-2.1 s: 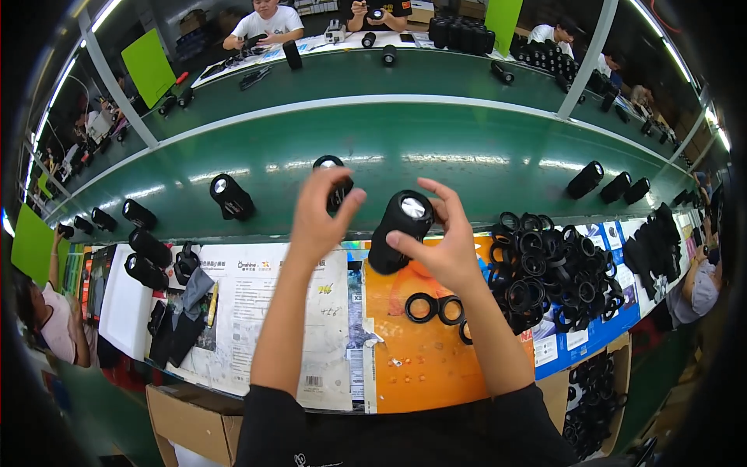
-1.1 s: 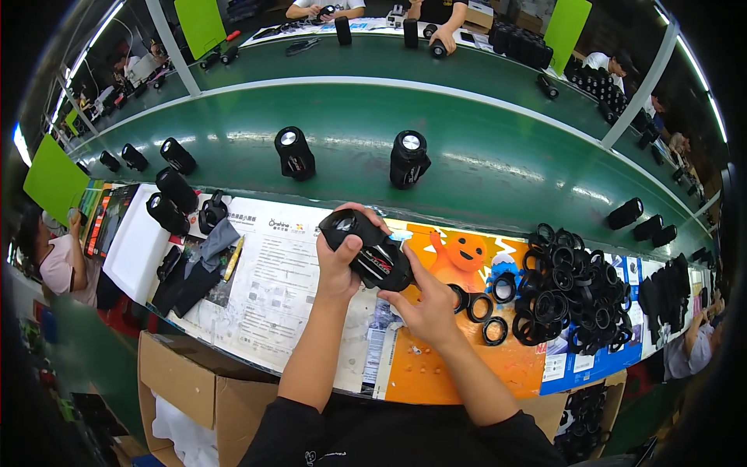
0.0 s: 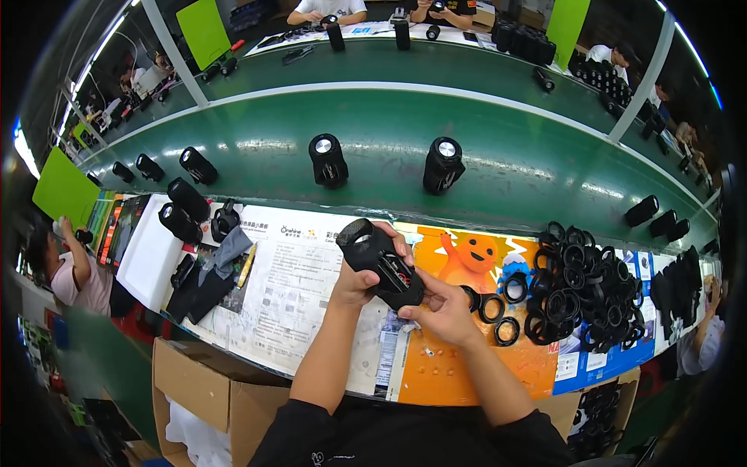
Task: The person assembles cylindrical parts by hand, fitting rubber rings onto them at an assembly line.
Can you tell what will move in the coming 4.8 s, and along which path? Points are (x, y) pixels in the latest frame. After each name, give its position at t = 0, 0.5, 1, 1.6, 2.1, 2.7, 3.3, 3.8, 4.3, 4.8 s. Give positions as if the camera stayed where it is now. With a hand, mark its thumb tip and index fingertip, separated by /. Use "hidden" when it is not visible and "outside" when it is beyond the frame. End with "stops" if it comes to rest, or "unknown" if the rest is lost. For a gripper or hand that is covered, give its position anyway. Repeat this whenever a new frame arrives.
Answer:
black cylindrical speaker: (381, 264) (401, 263) (412, 257) (395, 269) (393, 276) (376, 283) (394, 282) (396, 287) (404, 288) (513, 176)
black rubber ring: (467, 299) (467, 299) (461, 300) (439, 291) (446, 239) (410, 252) (418, 259) (407, 253) (395, 247) hidden
left hand: (375, 280)/(392, 230) (387, 274)/(401, 231) (399, 254)/(401, 229) (402, 256)/(409, 228) (419, 273)/(417, 240) (429, 280)/(429, 233) (427, 284)/(428, 244) (432, 293)/(429, 257) (394, 255)/(405, 228) (446, 177)/(428, 138)
right hand: (399, 313)/(406, 265) (403, 313)/(411, 264) (472, 292)/(475, 280) (439, 317)/(438, 294) (460, 254)/(458, 241) (440, 273)/(408, 251) (409, 249)/(398, 241) (379, 252)/(377, 261) (423, 229)/(410, 227) (494, 175)/(511, 157)

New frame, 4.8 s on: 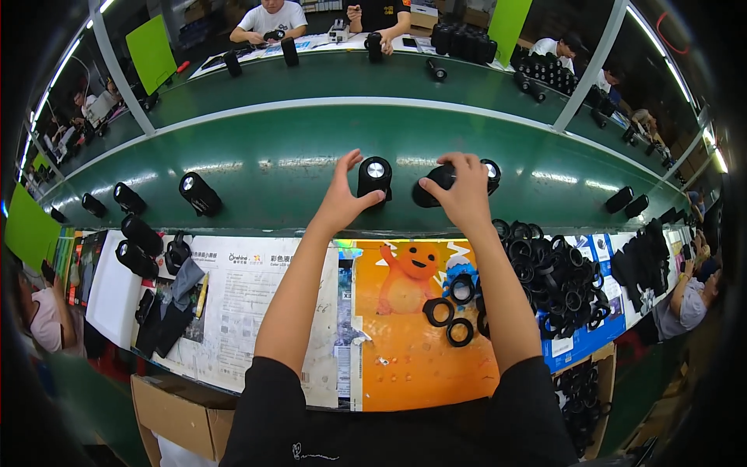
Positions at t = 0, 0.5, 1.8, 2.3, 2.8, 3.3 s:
black cylindrical speaker: (373, 182) (367, 221) (331, 287) (331, 286) (341, 286) (345, 286)
black rubber ring: (439, 312) (439, 312) (439, 312) (435, 310) (411, 300) (406, 293)
left hand: (380, 190)/(360, 153) (357, 207)/(341, 196) (320, 301)/(327, 261) (328, 285)/(332, 259) (343, 290)/(340, 253) (347, 285)/(343, 255)
right hand: (428, 182)/(444, 162) (374, 261)/(393, 219) (348, 329)/(352, 281) (435, 292)/(428, 281) (422, 313)/(410, 307) (371, 330)/(381, 285)

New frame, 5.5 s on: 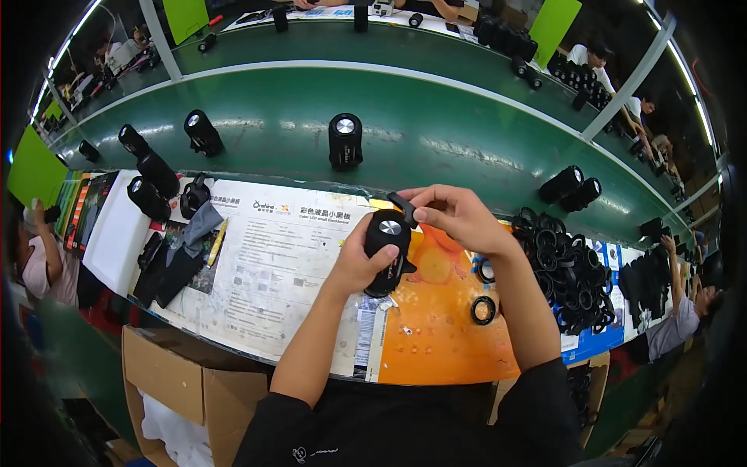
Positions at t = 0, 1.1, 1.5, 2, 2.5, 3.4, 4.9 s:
black cylindrical speaker: (386, 251) (387, 255) (389, 256) (350, 162) (351, 138) (492, 161) (492, 161)
black cylindrical speaker: (344, 141) (344, 141) (344, 141) (391, 148) (430, 197) (369, 232) (363, 242)
black rubber ring: (403, 209) (396, 235) hidden hidden hidden hidden hidden
left hand: (396, 247)/(391, 217) (410, 254)/(397, 222) (402, 258)/(389, 219) (340, 183)/(318, 148) (349, 151)/(341, 118) (367, 233)/(374, 194) (367, 236)/(371, 214)
right hand: (419, 209)/(414, 208) (376, 215)/(369, 208) (336, 218)/(341, 231) (381, 151)/(398, 116) (422, 195)/(455, 150) (380, 277)/(390, 237) (432, 269)/(432, 246)

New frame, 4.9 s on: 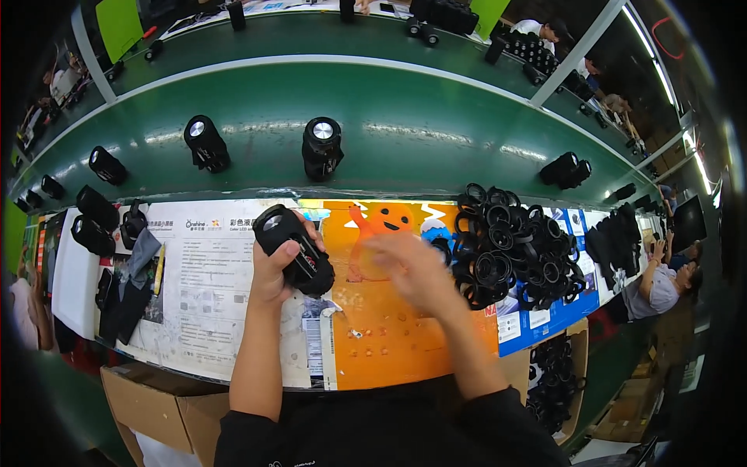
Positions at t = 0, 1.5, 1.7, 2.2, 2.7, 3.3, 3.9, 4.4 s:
black cylindrical speaker: (294, 250) (321, 256) (321, 257) (323, 258) (334, 274) (307, 253) (355, 182) (440, 144)
black cylindrical speaker: (207, 144) (207, 144) (207, 144) (207, 144) (207, 144) (207, 144) (207, 144) (291, 129)
black rubber ring: (439, 252) (329, 221) (329, 224) (331, 228) (316, 223) (300, 217) hidden hidden
left hand: (293, 244)/(299, 217) (345, 255)/(332, 219) (345, 253)/(332, 217) (345, 255)/(335, 212) (348, 260)/(340, 229) (277, 220)/(316, 209) (295, 191)/(274, 161) (307, 135)/(283, 115)
right hand: (375, 266)/(372, 242) (345, 232)/(339, 225) (347, 239)/(343, 231) (361, 243)/(321, 237) (271, 236)/(272, 235) (345, 196)/(327, 192) (363, 176)/(386, 158) (368, 161)/(372, 131)

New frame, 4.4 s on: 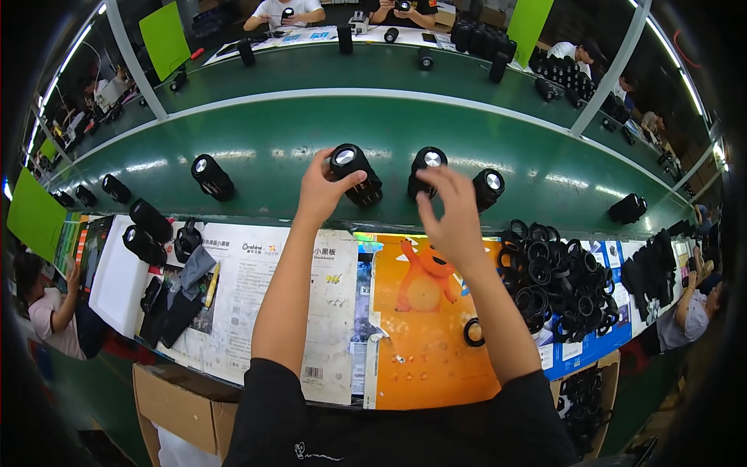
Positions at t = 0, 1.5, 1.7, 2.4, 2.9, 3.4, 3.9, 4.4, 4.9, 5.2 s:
black cylindrical speaker: (355, 175) (343, 284) (346, 286) (409, 281) (385, 291) (366, 289) (352, 297) (348, 301) (339, 296) (363, 296)
black rubber ring: (475, 333) (475, 333) (475, 333) (479, 331) (424, 294) (419, 267) (376, 261) (375, 268) (367, 269) hidden
left hand: (362, 173)/(339, 152) (364, 274)/(362, 242) (360, 276)/(359, 244) (360, 272)/(359, 246) (370, 274)/(360, 245) (383, 276)/(374, 245) (399, 289)/(387, 244) (398, 291)/(392, 242) (396, 293)/(391, 247) (395, 289)/(387, 252)
right hand: (419, 201)/(423, 173) (370, 316)/(383, 280) (368, 316)/(380, 280) (476, 320)/(474, 306) (443, 296)/(428, 284) (427, 276)/(425, 267) (396, 269)/(390, 263) (405, 283)/(369, 270) (402, 280)/(365, 272) (322, 255)/(321, 256)

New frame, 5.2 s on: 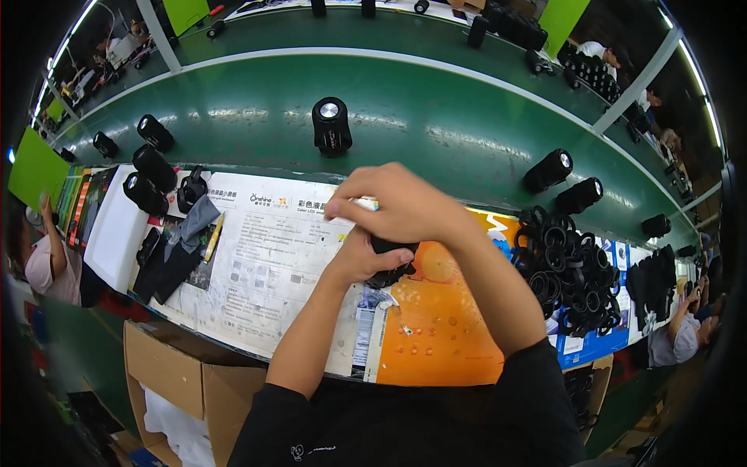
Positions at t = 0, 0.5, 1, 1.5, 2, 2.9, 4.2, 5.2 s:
black cylindrical speaker: (389, 257) (413, 254) (427, 203) (490, 142) (510, 152) stops
black cylindrical speaker: (331, 125) (331, 125) (331, 125) (370, 124) (383, 231) (372, 245) (391, 247) (398, 253)
black rubber ring: hidden hidden hidden hidden hidden hidden (496, 221) (403, 214)
left hand: (409, 256)/(402, 215) (392, 241)/(397, 215) (362, 173)/(370, 161) (379, 127)/(355, 101) (380, 221)/(382, 188) (360, 249)/(378, 208) (387, 241)/(388, 212) (413, 254)/(407, 212)
right hand: (336, 210)/(333, 211) (359, 166)/(344, 177) (446, 206)/(430, 199) (473, 142)/(496, 114) (384, 274)/(393, 230) (373, 290)/(395, 239) (499, 221)/(495, 218) (424, 223)/(415, 215)

